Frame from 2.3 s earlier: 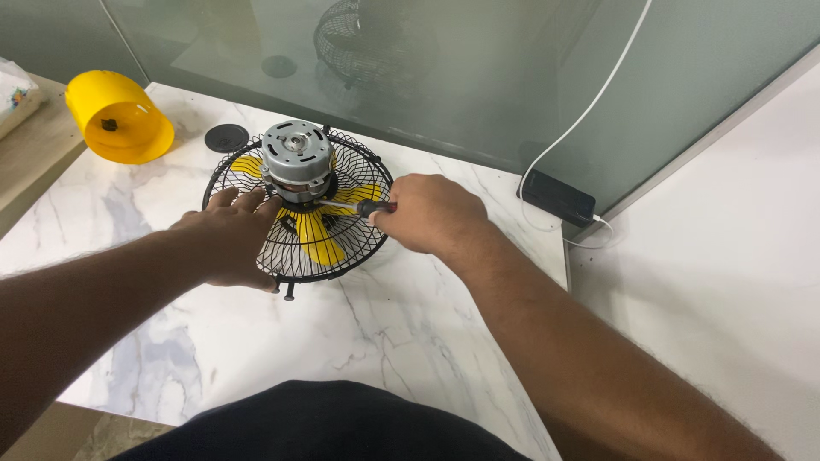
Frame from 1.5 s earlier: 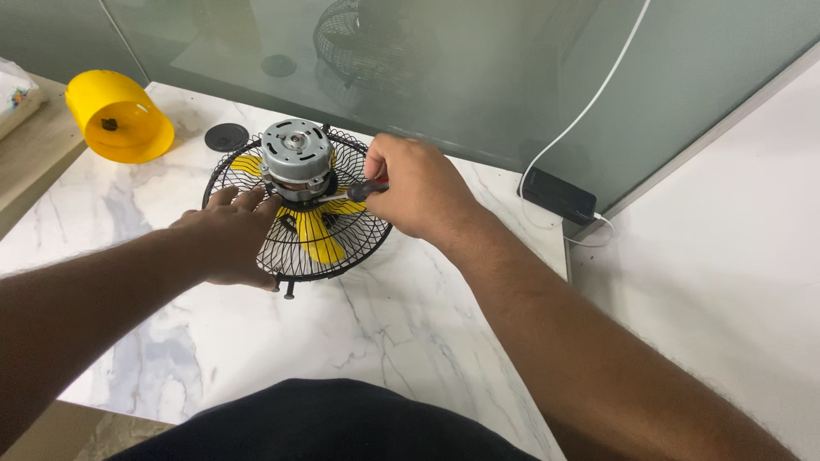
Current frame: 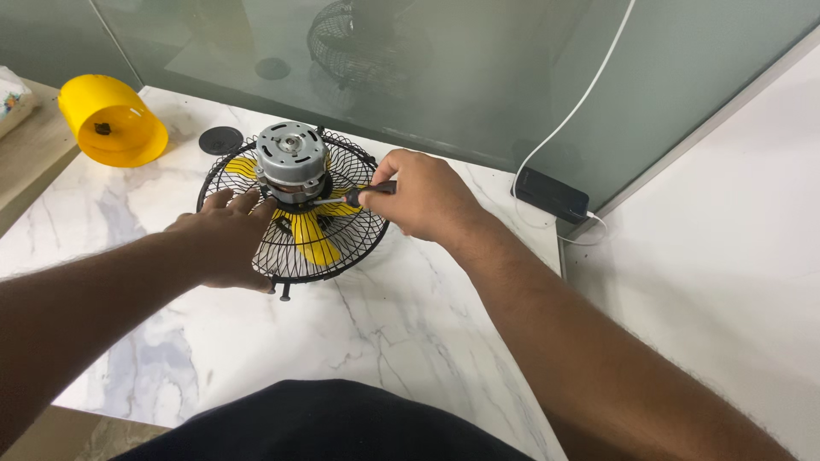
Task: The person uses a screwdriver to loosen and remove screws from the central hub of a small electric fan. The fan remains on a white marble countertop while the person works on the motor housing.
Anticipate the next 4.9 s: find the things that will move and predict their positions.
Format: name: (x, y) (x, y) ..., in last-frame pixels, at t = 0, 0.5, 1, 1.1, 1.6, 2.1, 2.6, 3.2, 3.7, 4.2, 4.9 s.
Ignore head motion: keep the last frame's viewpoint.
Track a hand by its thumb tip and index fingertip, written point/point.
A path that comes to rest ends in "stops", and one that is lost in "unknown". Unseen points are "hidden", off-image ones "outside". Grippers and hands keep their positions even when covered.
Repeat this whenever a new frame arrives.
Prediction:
black and red screwdriver: (357, 196) (368, 205) (367, 224) (369, 217) (368, 209) (367, 214) (364, 218) (339, 197) (348, 198) (347, 194) (398, 140)
left hand: (268, 292)/(271, 199) (267, 293)/(272, 199) (268, 292)/(272, 197) (268, 292)/(272, 197) (270, 293)/(272, 197) (298, 296)/(281, 204) (304, 289)/(287, 210) (301, 293)/(285, 213) (290, 298)/(289, 207) stops
right hand: (365, 202)/(382, 195) (380, 217)/(389, 204) (391, 245)/(394, 228) (391, 234)/(396, 220) (392, 226)/(399, 217) (393, 235)/(397, 223) (379, 236)/(383, 220) (361, 212)/(353, 194) (367, 205)/(386, 211) (362, 205)/(384, 193) (395, 117)/(412, 119)

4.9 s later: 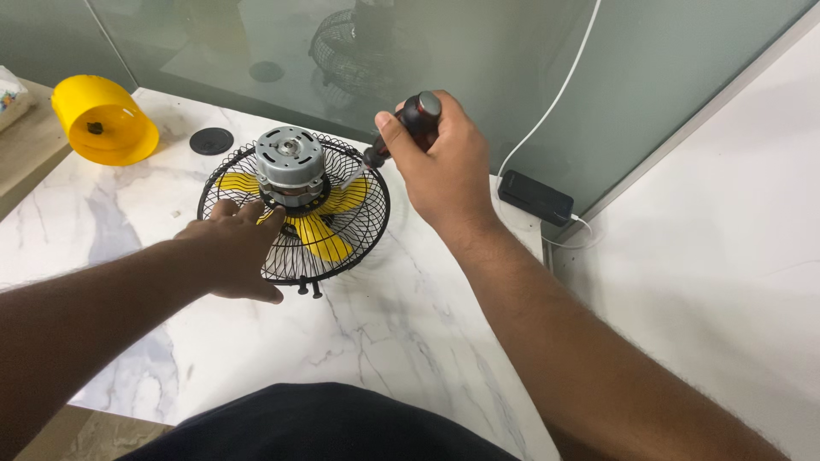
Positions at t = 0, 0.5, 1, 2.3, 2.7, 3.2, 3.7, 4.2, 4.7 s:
black and red screwdriver: (387, 143) (362, 141) (357, 141) (360, 130) (348, 111) (362, 118) (366, 108) (344, 112) (335, 113)
small fan with yellow blades, black cage and silver motor: (293, 205) (296, 203) (296, 203) (292, 203) (292, 202) (300, 201) (301, 186) (295, 191) (290, 199)
left hand: (276, 302)/(281, 209) (277, 304)/(283, 210) (278, 305)/(284, 210) (272, 304)/(284, 210) (261, 303)/(286, 214) (272, 273)/(288, 222) (265, 268)/(284, 212) (262, 225)/(268, 199) (260, 218)/(256, 205)
right hand: (384, 121)/(402, 123) (358, 120)/(374, 117) (354, 116)/(370, 118) (357, 105)/(387, 75) (338, 88)/(375, 62) (359, 88)/(392, 89) (364, 80)/(394, 85) (345, 86)/(360, 68) (308, 80)/(340, 109)

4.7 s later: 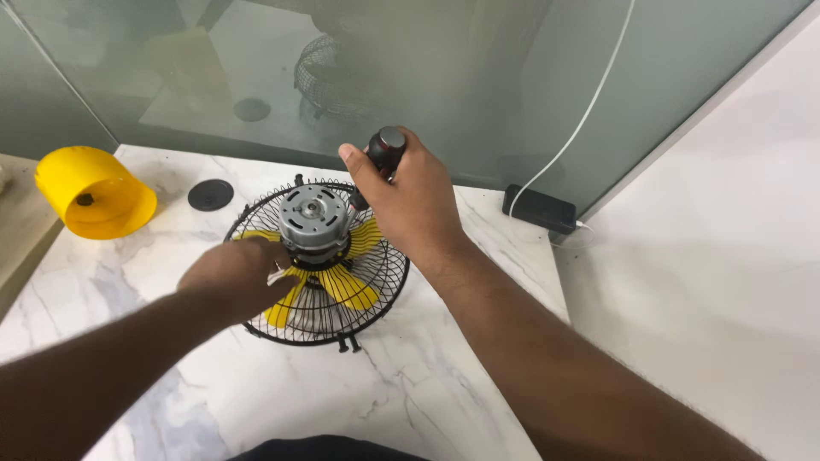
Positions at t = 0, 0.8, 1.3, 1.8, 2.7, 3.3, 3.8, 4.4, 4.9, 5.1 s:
black and red screwdriver: (370, 174) (382, 157) (386, 165) (372, 168) (370, 181) (371, 172) stops
left hand: (293, 284)/(283, 270) (296, 287)/(294, 286) (295, 287)/(295, 285) (305, 258)/(285, 262) (354, 256)/(360, 220) (344, 282)/(362, 215) (342, 285)/(362, 215) stops
right hand: (341, 150)/(371, 167) (378, 148)/(385, 128) (362, 161)/(387, 137) (354, 112)/(371, 129) (363, 100)/(367, 122) (380, 103)/(371, 120) (405, 92)/(368, 116) (382, 92)/(381, 98) (393, 101)/(377, 105) (391, 104)/(377, 111)

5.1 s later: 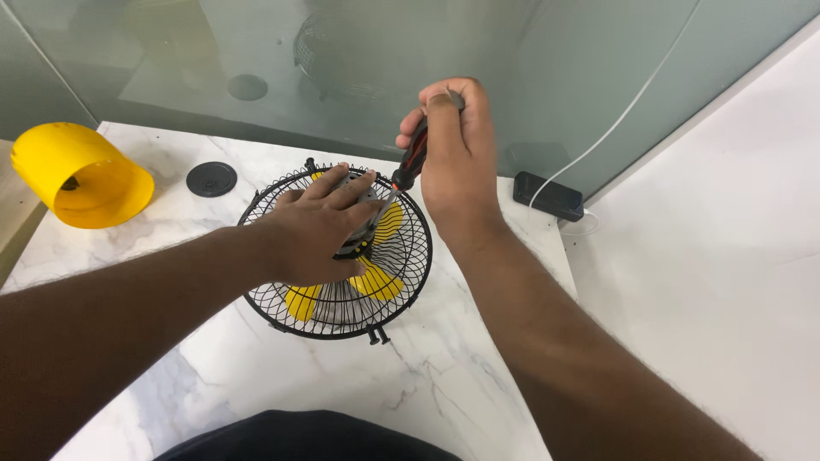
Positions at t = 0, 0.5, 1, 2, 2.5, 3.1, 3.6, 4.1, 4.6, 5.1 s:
right hand: (438, 95)/(421, 100) (451, 110)/(430, 101) (451, 113)/(439, 115) (434, 147)/(451, 109) (420, 146)/(432, 99) (421, 141)/(429, 103) (401, 129)/(436, 114) (391, 139)/(436, 116) (427, 134)/(439, 95) (427, 137)/(430, 87)

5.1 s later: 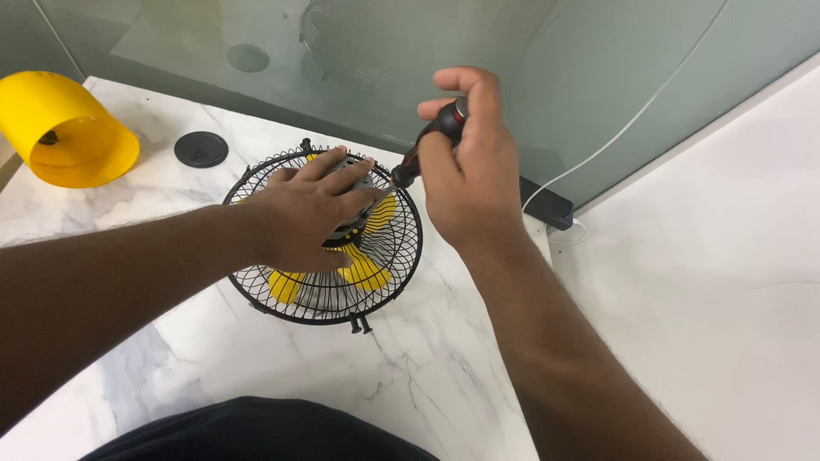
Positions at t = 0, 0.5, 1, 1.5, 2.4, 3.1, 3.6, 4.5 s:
right hand: (437, 128)/(445, 77) (420, 116)/(457, 89) (421, 116)/(453, 107) (410, 121)/(450, 111) (419, 105)/(451, 94) (415, 114)/(445, 98) (427, 131)/(437, 97) (420, 121)/(461, 145)

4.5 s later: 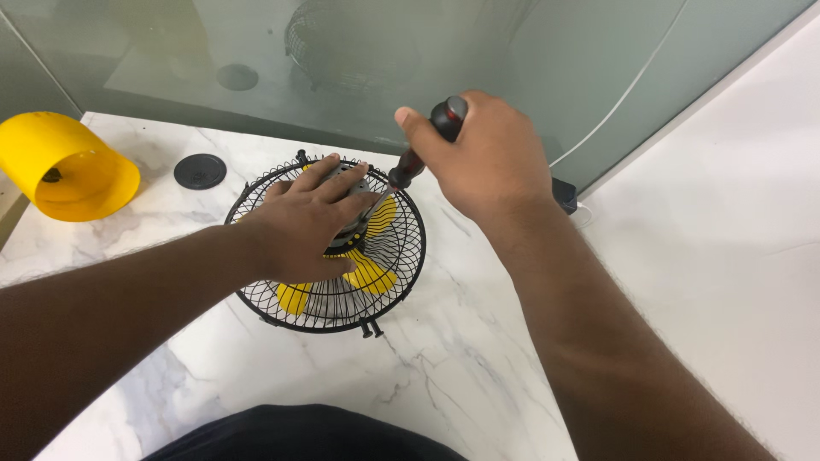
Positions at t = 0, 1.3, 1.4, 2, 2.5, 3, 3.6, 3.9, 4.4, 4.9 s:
right hand: (406, 121)/(451, 140) (427, 121)/(449, 110) (440, 109)/(454, 98) (414, 119)/(451, 104) (433, 127)/(448, 96) (438, 137)/(445, 99) (402, 130)/(432, 83) (421, 126)/(448, 90) (425, 136)/(439, 89) (413, 108)/(453, 113)

